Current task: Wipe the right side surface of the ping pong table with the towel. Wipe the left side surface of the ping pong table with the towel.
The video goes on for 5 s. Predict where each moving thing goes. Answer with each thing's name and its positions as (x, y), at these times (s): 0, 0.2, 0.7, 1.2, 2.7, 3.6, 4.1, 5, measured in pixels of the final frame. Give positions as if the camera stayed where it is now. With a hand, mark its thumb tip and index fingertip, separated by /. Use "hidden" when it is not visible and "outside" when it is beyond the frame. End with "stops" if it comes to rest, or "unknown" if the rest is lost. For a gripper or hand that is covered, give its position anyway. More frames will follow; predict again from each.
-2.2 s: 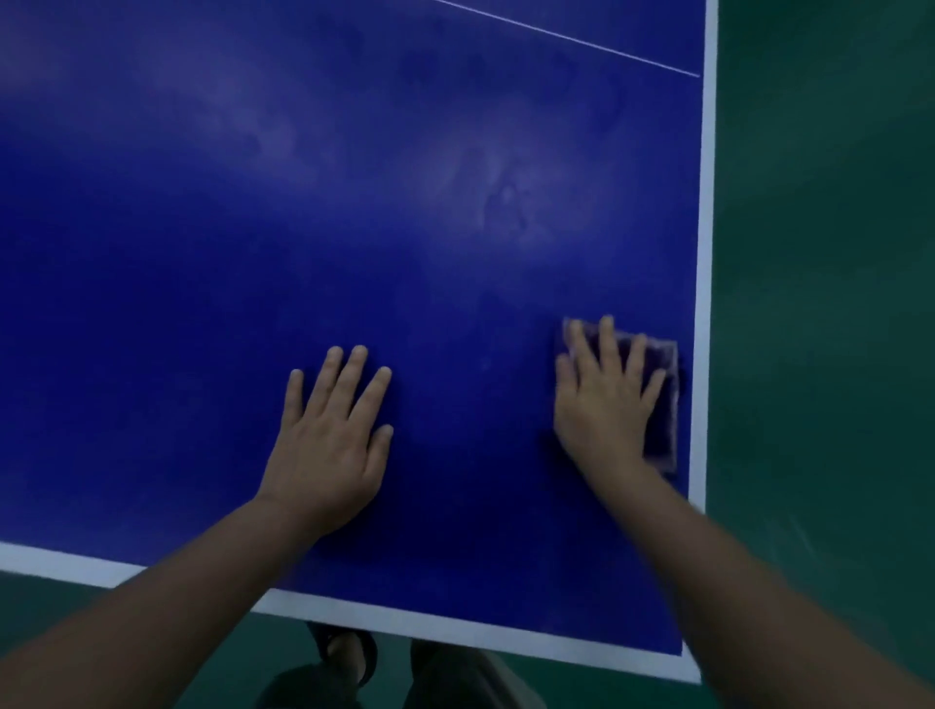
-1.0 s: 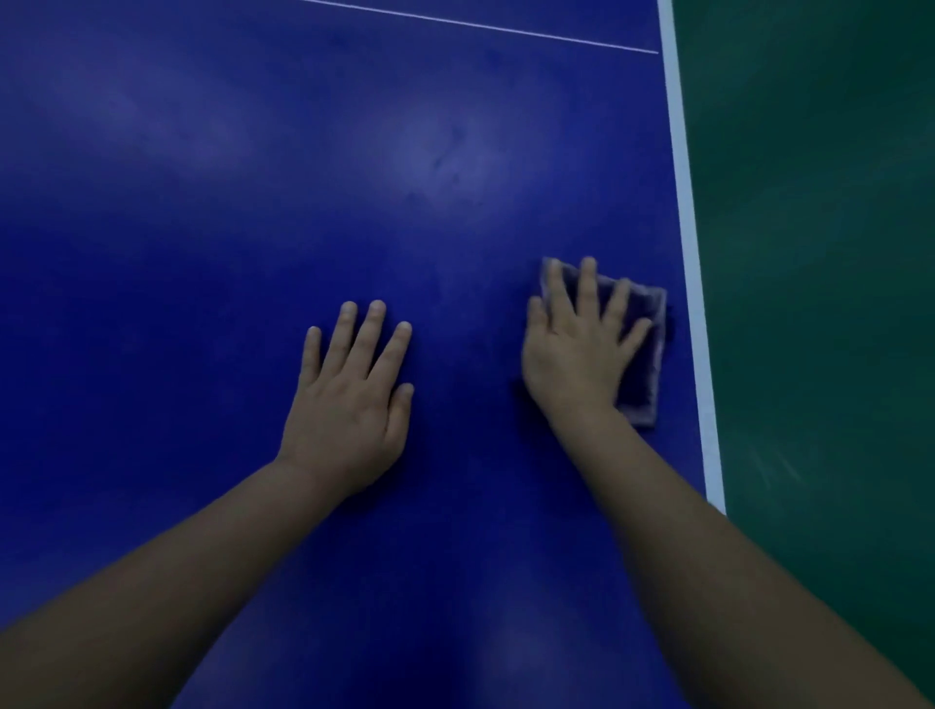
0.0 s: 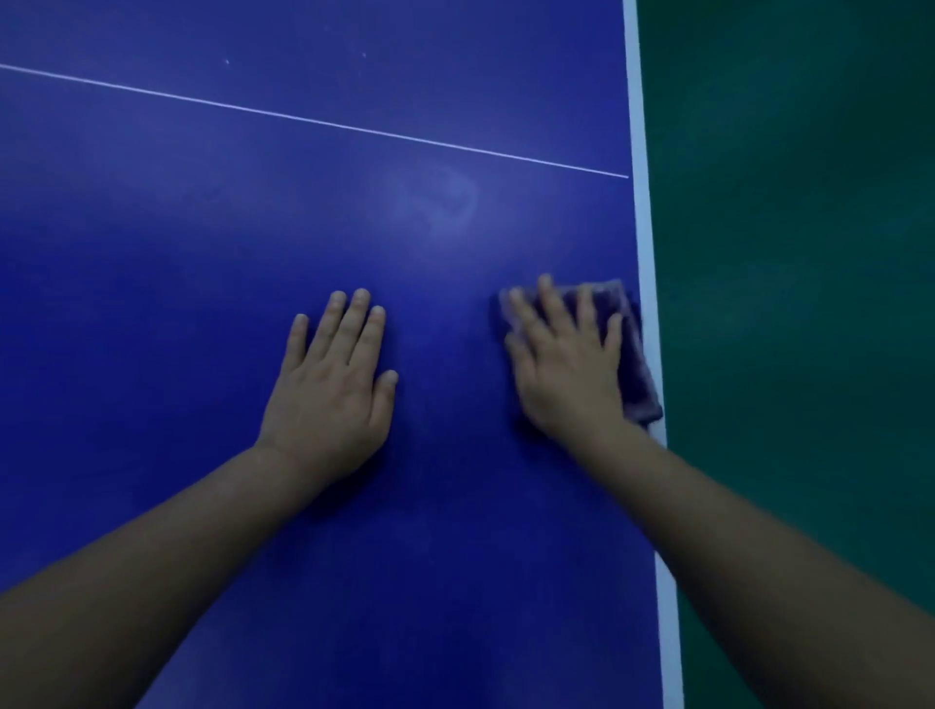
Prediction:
purple folded towel: (581, 355) (500, 260) (538, 201) (551, 286) (665, 587) outside outside outside
left hand: (390, 370)/(369, 308) (388, 364)/(370, 304) (386, 363)/(369, 303) (369, 414)/(346, 351) (362, 704)/(328, 608) outside outside outside
right hand: (513, 332)/(512, 289) (438, 241)/(441, 198) (480, 171)/(489, 139) (486, 255)/(493, 214) (595, 554)/(590, 491) outside outside outside

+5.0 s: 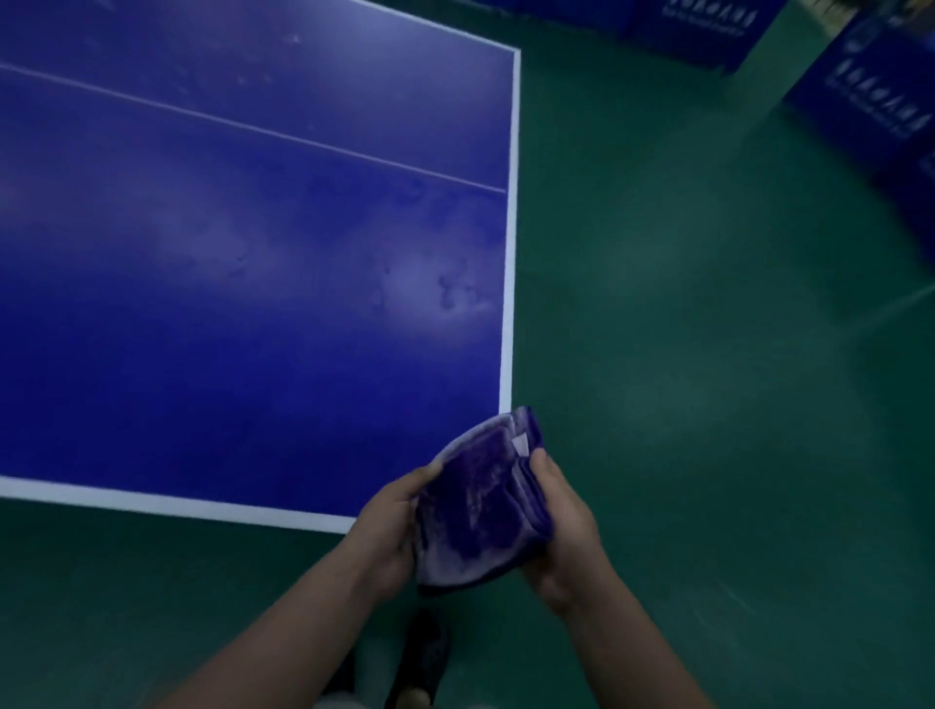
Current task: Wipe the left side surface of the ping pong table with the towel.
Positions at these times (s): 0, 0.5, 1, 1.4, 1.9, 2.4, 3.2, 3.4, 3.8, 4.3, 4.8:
purple folded towel: (481, 501) (598, 460) (788, 357) (730, 243) (673, 112) (653, 54) outside outside outside outside (496, 29)
left hand: (448, 472)/(469, 482) (566, 426)/(556, 396) (768, 342)/(781, 347) (718, 249)/(721, 249) (671, 153)/(603, 145) (651, 47)/(634, 62) outside outside outside outside/(491, 9) (504, 32)/(504, 45)
right hand: (525, 455)/(498, 452) (655, 456)/(634, 446) (823, 345)/(804, 345) (736, 229)/(736, 229) (699, 90)/(690, 89) (663, 19)/(651, 22) outside outside outside outside (481, 24)/(466, 31)

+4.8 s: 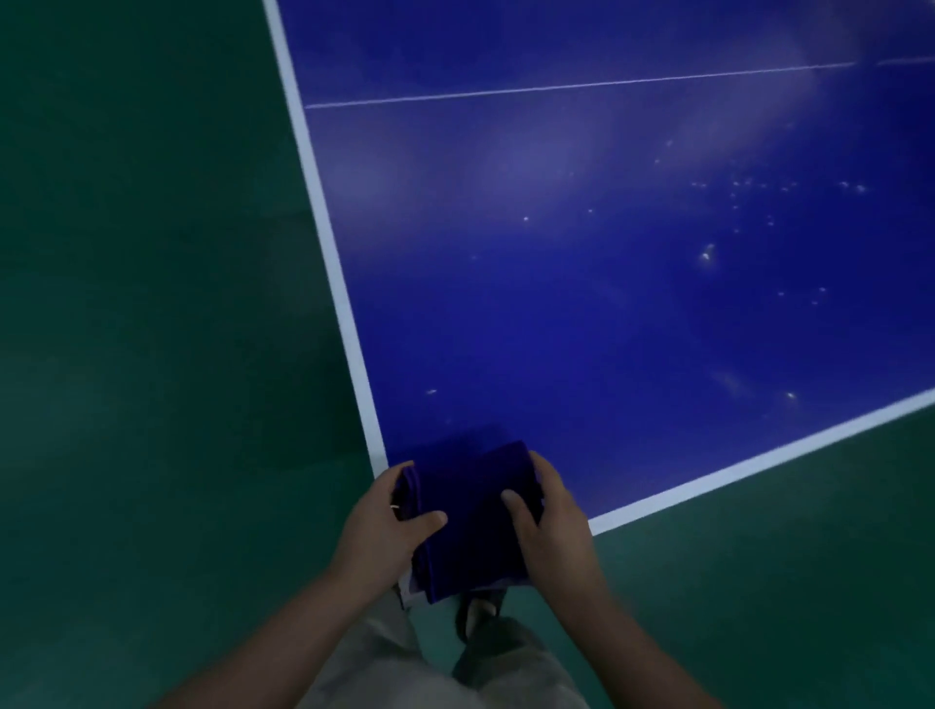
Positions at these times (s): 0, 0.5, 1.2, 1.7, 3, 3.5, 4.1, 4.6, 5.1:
purple folded towel: (469, 523) (480, 506) (455, 444) (446, 378) (444, 333) (422, 290) (442, 227) (420, 213) (416, 173)
left hand: (444, 514)/(424, 464) (402, 518)/(370, 480) (379, 488)/(361, 453) (369, 444)/(352, 413) (355, 345)/(336, 314) (347, 292)/(323, 262) (346, 247)/(314, 223) (344, 224)/(310, 204) (334, 171)/(300, 152)
right hand: (506, 487)/(526, 449) (451, 517)/(455, 470) (410, 434)/(426, 392) (400, 372)/(407, 331) (407, 345)/(394, 309) (386, 301)/(370, 267) (408, 231)/(398, 203) (387, 221)/(372, 197) (386, 177)/(371, 155)

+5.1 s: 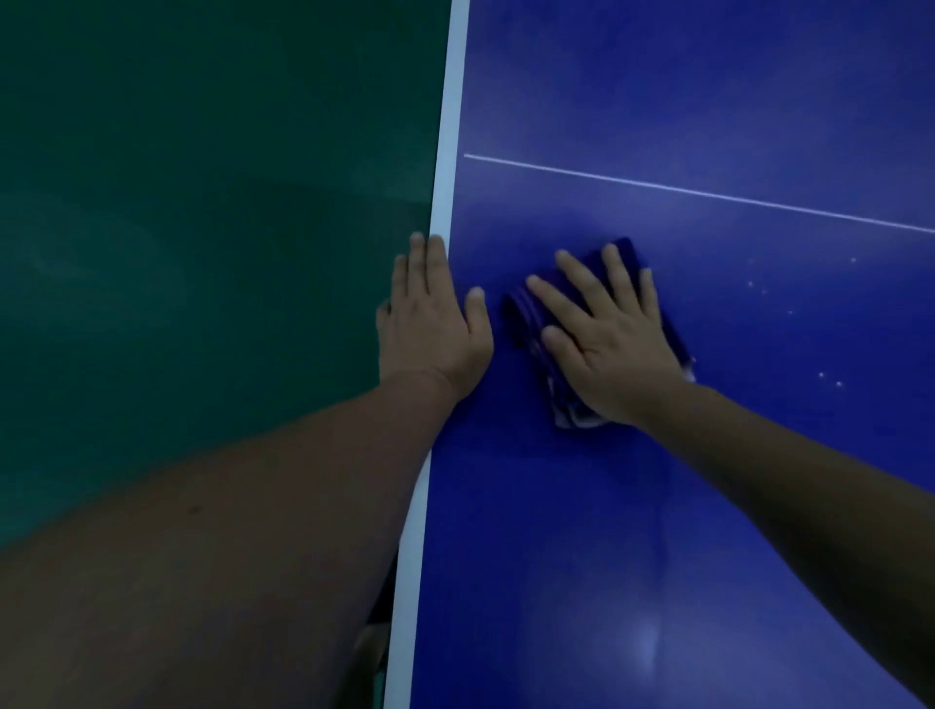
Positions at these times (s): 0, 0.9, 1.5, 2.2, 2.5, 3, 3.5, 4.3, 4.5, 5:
purple folded towel: (599, 335) (527, 168) (586, 268) (734, 361) (747, 255) (767, 275) (806, 386) (720, 442) (758, 610) (720, 580)
left hand: (470, 288)/(429, 236) (480, 290)/(432, 239) (503, 308)/(463, 248) (614, 373)/(579, 314) (616, 381)/(586, 320) (605, 377)/(583, 319) (603, 377)/(581, 319) (615, 497)/(588, 422) (604, 569)/(581, 495) (607, 575)/(583, 496)
right hand: (549, 326)/(535, 273) (473, 135)/(475, 109) (534, 234)/(538, 198) (679, 343)/(665, 291) (705, 214)/(719, 179) (725, 231)/(735, 194) (750, 354)/(748, 305) (660, 418)/(663, 361) (684, 615)/(664, 546) (648, 569)/(644, 501)

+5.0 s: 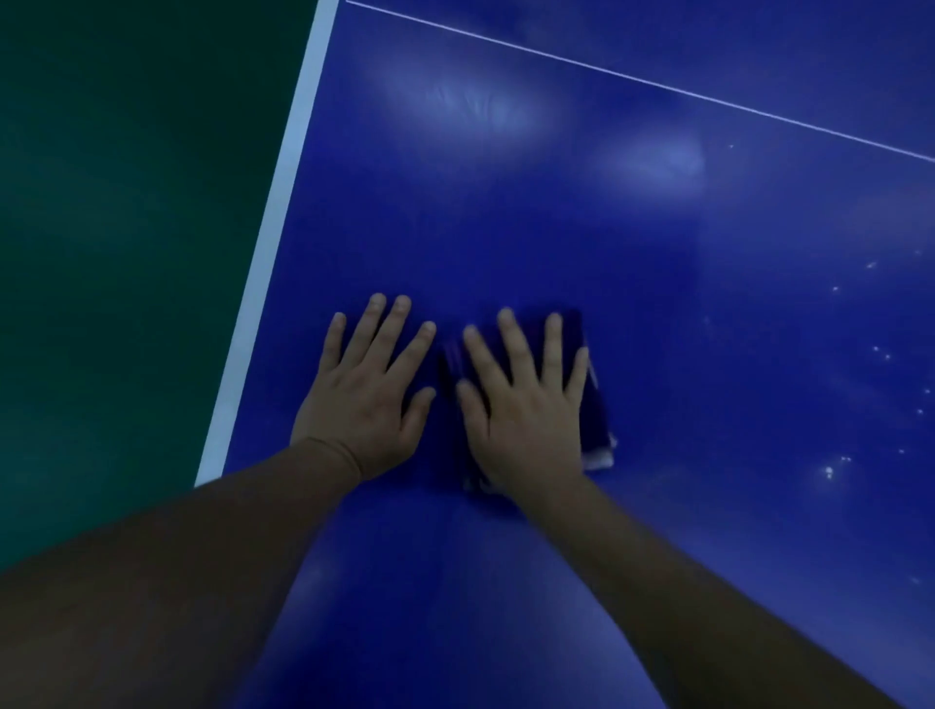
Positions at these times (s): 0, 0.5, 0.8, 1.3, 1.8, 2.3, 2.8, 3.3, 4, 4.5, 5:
purple folded towel: (529, 401) (569, 382) (530, 542) (504, 475) (545, 505) (540, 629) outside outside (756, 702) (659, 583) (722, 403)
left hand: (427, 388)/(420, 323) (410, 460)/(400, 386) (399, 490)/(392, 419) (394, 492)/(393, 422) (394, 495)/(400, 428) (360, 602)/(373, 518) (385, 661)/(393, 579) (424, 654)/(425, 574) (512, 615)/(499, 540) (529, 552)/(527, 480) (549, 457)/(550, 396)
right hand: (463, 383)/(473, 329) (516, 336)/(543, 290) (458, 547)/(458, 483) (436, 451)/(454, 393) (494, 459)/(530, 411) (491, 574)/(529, 519) (508, 692)/(536, 618) outside/(600, 664) (690, 668)/(700, 603) (597, 561)/(606, 498) (703, 347)/(727, 323)

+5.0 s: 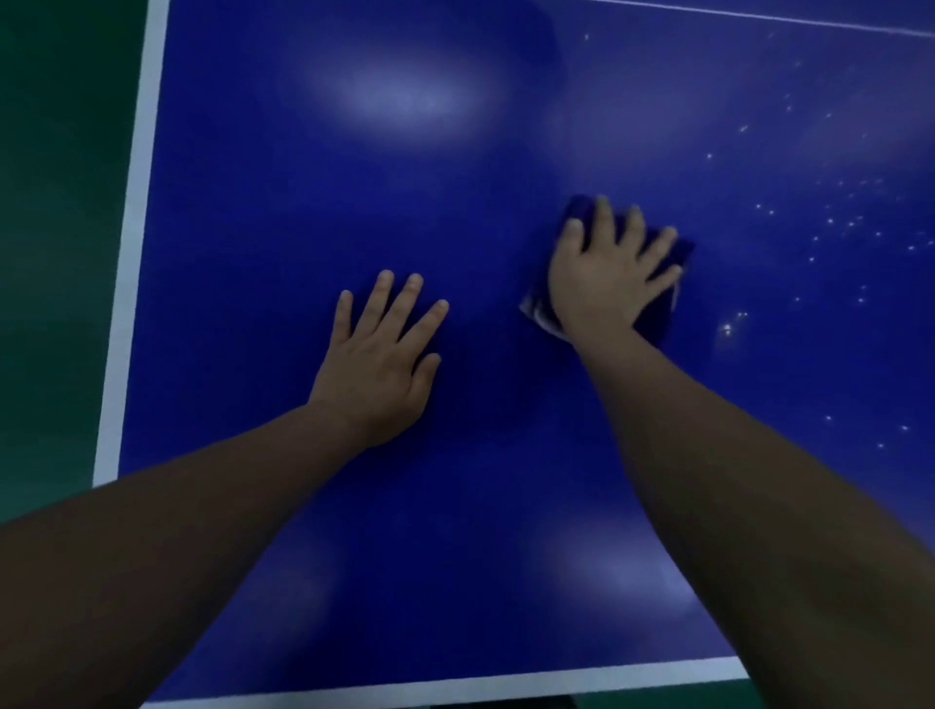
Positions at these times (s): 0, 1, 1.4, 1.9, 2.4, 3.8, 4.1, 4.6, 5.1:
purple folded towel: (611, 281) (610, 254) (612, 119) (664, 101) (649, 110) (695, 67) (770, 142) (725, 205) (734, 165)
left hand: (434, 350)/(436, 297) (483, 200)/(467, 153) (503, 176)/(485, 128) (523, 140)/(501, 95) (522, 145)/(500, 104) (542, 166)/(522, 129) (543, 165)/(519, 128) (611, 241)/(593, 199) (628, 285)/(614, 239)
right hand: (576, 225)/(603, 203) (553, 237)/(555, 207) (574, 65)/(586, 51) (637, 45)/(641, 31) (609, 67)/(606, 51) (654, 24)/(654, 6) (730, 101)/(734, 83) (665, 203)/(654, 169) (683, 137)/(679, 114)

